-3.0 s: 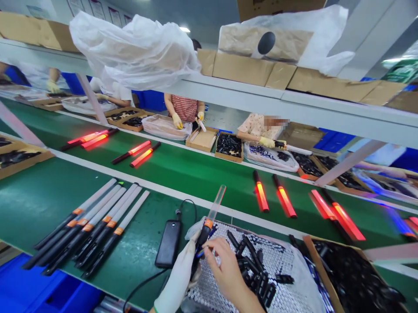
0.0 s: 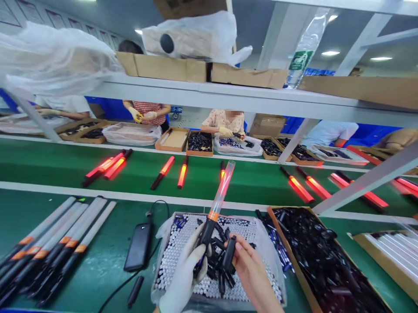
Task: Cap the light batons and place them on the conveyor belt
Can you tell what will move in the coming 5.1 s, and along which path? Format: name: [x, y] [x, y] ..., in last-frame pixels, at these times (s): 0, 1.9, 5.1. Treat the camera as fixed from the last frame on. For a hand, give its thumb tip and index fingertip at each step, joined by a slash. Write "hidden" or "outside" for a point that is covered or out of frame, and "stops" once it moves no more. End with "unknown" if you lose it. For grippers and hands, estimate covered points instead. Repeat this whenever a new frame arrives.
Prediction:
clear light baton with orange collar: [214, 216] [190, 219] [173, 161]
black plastic battery cap: [229, 254] [204, 256] hidden
left hand: [205, 245]/[199, 226] [197, 245]/[196, 228] [180, 188]/[177, 186]
right hand: [236, 244]/[230, 236] [200, 258]/[202, 251] unknown

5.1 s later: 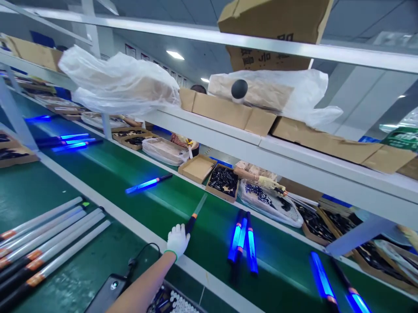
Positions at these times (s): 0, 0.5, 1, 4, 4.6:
clear light baton with orange collar: [195, 216] [139, 281] [139, 281] [139, 281] hidden
frosted light baton with orange collar: [36, 279] [23, 290] [53, 308] outside [153, 292]
left hand: [187, 234]/[185, 227] outside/[12, 298] outside outside outside/[141, 309]

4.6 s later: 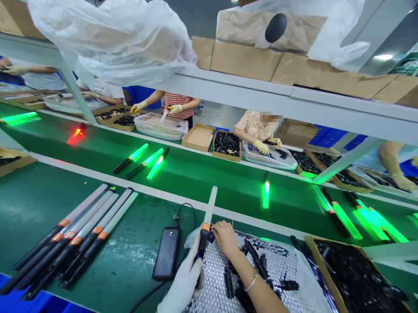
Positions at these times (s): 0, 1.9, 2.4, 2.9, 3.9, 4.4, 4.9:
frosted light baton with orange collar: [206, 227] hidden [205, 234] [223, 243] hidden hidden [282, 241]
black plastic battery cap: hidden hidden hidden hidden hidden [373, 276] [366, 271]
small blue battery: [212, 231] [206, 258] [198, 276] [215, 288] hidden hidden hidden
right hand: [215, 230]/[210, 230] [212, 257]/[210, 253] [206, 278]/[199, 277] [218, 289]/[214, 281] [386, 288]/[374, 279] [371, 272]/[363, 267] [376, 266]/[354, 256]

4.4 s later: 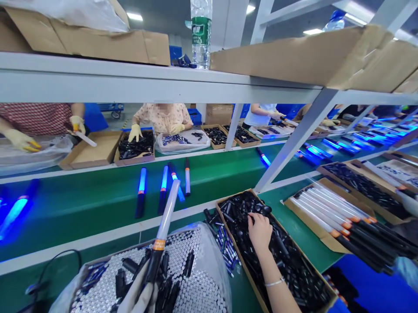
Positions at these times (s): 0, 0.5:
black plastic battery cap: [251, 218] [228, 228]
right hand: [249, 216]/[247, 214] [228, 222]/[225, 217]

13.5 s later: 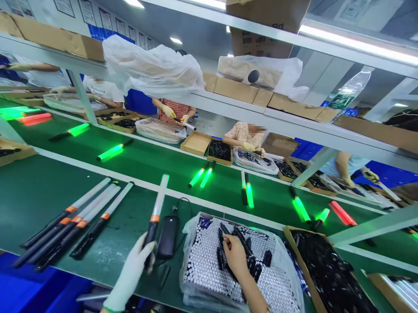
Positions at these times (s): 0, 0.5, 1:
frosted light baton with orange collar: [155, 219] [190, 222] [198, 216]
left hand: [154, 240]/[153, 234] [188, 239]/[194, 245] [192, 241]/[196, 236]
right hand: [225, 240]/[221, 236] [204, 231]/[200, 231] [206, 257]/[199, 249]

